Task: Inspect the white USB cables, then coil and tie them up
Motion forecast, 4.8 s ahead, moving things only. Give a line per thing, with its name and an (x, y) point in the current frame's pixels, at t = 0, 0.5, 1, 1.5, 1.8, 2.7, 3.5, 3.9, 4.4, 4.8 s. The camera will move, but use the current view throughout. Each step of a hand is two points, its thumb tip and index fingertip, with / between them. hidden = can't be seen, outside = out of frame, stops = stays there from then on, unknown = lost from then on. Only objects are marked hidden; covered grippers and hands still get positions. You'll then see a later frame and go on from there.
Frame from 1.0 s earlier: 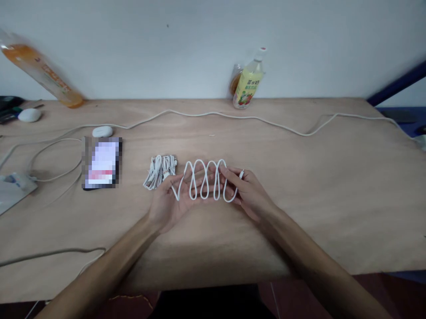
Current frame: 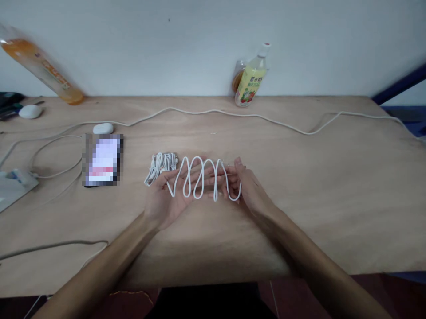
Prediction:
white USB cable: (204, 178) (205, 177) (209, 179) (208, 176) (207, 174) (210, 176) (211, 176) (213, 179) (217, 179) (215, 183)
left hand: (184, 168)/(203, 154) (192, 178)/(202, 152) (198, 171)/(215, 162) (194, 167)/(208, 156) (191, 165)/(206, 152) (195, 168)/(208, 153) (213, 182)/(214, 169) (214, 176)/(220, 179) (223, 186)/(221, 178) (219, 179)/(222, 195)
right hand: (229, 154)/(214, 183) (214, 171)/(220, 176) (215, 173)/(228, 178) (215, 170)/(220, 176) (216, 168)/(210, 167) (217, 166)/(213, 170) (212, 172)/(212, 170) (205, 182)/(209, 175) (204, 184)/(214, 178) (197, 189)/(213, 182)

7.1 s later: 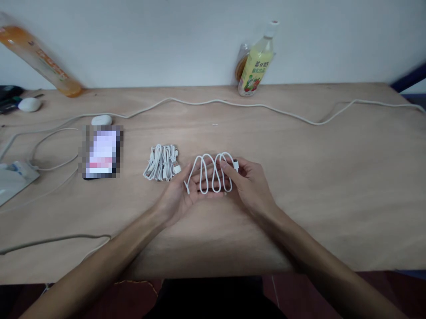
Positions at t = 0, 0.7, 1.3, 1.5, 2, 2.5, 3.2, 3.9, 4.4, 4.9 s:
white USB cable: (210, 173) (210, 169) (205, 165) (203, 165) (201, 166) (201, 168) (201, 166) (203, 166) stops
left hand: (194, 161)/(217, 154) (189, 159)/(209, 150) (182, 157)/(202, 146) (184, 155)/(200, 143) (184, 155)/(200, 143) (184, 156)/(201, 145) (181, 154)/(198, 144) (179, 155)/(199, 143) (186, 157)/(206, 147) (194, 160)/(208, 145)
right hand: (217, 161)/(213, 166) (224, 152)/(218, 162) (222, 155)/(213, 161) (225, 154)/(216, 159) (219, 154)/(212, 166) (212, 165)/(216, 170) (214, 167)/(219, 168) (217, 162)/(223, 167) (214, 166)/(223, 166) (215, 166)/(224, 166)

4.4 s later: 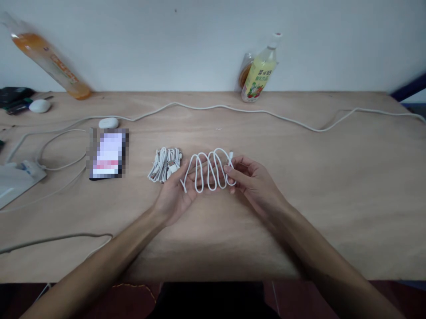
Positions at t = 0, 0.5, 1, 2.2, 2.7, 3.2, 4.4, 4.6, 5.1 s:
left hand: (190, 160)/(210, 151) (198, 163)/(212, 149) (202, 165)/(210, 150) (192, 160)/(201, 146) (193, 159)/(199, 145) (191, 158)/(202, 148) (190, 158)/(207, 150) (191, 158)/(209, 149) (189, 160)/(206, 147)
right hand: (219, 170)/(227, 170) (220, 169)/(228, 170) (219, 169)/(228, 171) (221, 168)/(229, 170) (221, 168)/(227, 169) (221, 170)/(228, 170) (223, 167)/(227, 169) (225, 168)/(229, 167) (228, 167)/(228, 166)

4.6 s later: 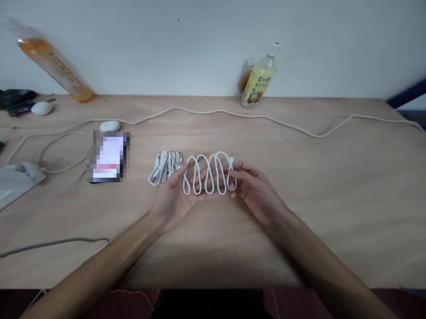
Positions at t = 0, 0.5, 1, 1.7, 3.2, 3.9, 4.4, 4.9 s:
white USB cable: (209, 173) (209, 173) (209, 173) (209, 173) (205, 182) (204, 182) (213, 201) (219, 192)
left hand: (191, 162)/(209, 153) (189, 164)/(206, 151) (189, 162)/(203, 149) (189, 163)/(204, 149) (203, 167)/(213, 158) (228, 194)/(222, 173) (224, 222)/(225, 174) (219, 187)/(225, 191)
right hand: (225, 172)/(229, 172) (228, 172)/(228, 171) (228, 172)/(229, 171) (228, 172)/(229, 171) (213, 187)/(217, 176) (222, 182)/(220, 179) (208, 201)/(204, 202) (221, 179)/(225, 193)

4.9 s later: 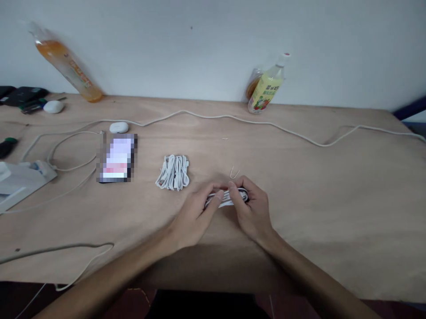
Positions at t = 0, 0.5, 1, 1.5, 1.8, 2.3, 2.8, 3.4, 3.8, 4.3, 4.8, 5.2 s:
white USB cable: (226, 197) (219, 193) (215, 196) (219, 199) (224, 202) (222, 197) (223, 199) (222, 196) (220, 192) (223, 191) (226, 192) (226, 195)
left hand: (225, 193)/(231, 197) (221, 177)/(220, 202) (222, 178)/(209, 204) (220, 185)/(217, 204) (224, 194)/(221, 209) (220, 192)/(219, 207) (220, 190)/(220, 207) (221, 189)/(220, 205) (216, 184)/(220, 200) (223, 193)/(223, 189) (224, 194)/(222, 192) (228, 197)/(225, 205)
right hand: (228, 184)/(231, 198) (217, 182)/(225, 200) (212, 192)/(217, 203) (219, 187)/(220, 204) (223, 185)/(228, 208) (225, 185)/(226, 208) (226, 183)/(229, 205) (225, 180)/(228, 203) (223, 180)/(225, 199) (224, 175)/(232, 198) (227, 176)/(233, 199) (228, 177)/(236, 199)

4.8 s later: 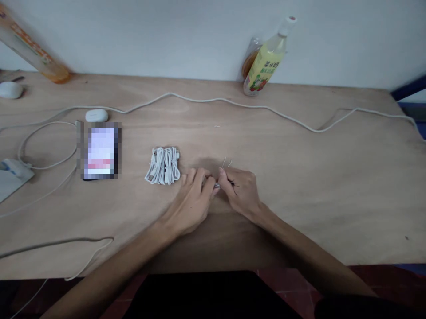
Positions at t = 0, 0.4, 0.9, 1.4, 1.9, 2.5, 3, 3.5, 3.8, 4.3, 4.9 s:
white USB cable: (218, 185) (218, 188) (221, 177) (200, 161) (201, 161) (202, 161) (212, 168) (217, 174) stops
white twist tie: (227, 163) (227, 163) (227, 163) (225, 163) (218, 161) (211, 171) (210, 171) (209, 170) (208, 173) (206, 172) (207, 176)
left hand: (216, 187)/(215, 184) (220, 190)/(217, 197) (214, 185)/(213, 193) (195, 171)/(196, 183) (205, 164)/(201, 181) (205, 166)/(202, 182) (215, 172)/(209, 189) (219, 179)/(211, 194) (217, 179)/(211, 194) (213, 179)/(206, 192) (214, 181)/(209, 194)
right hand: (218, 170)/(225, 191) (220, 171)/(227, 192) (242, 154)/(228, 162) (224, 167)/(225, 169) (222, 164)/(222, 169) (219, 172)/(216, 175) (217, 174)/(214, 176) (220, 174)/(221, 179) (222, 175)/(224, 180) (218, 171)/(221, 157) (211, 178)/(215, 160)

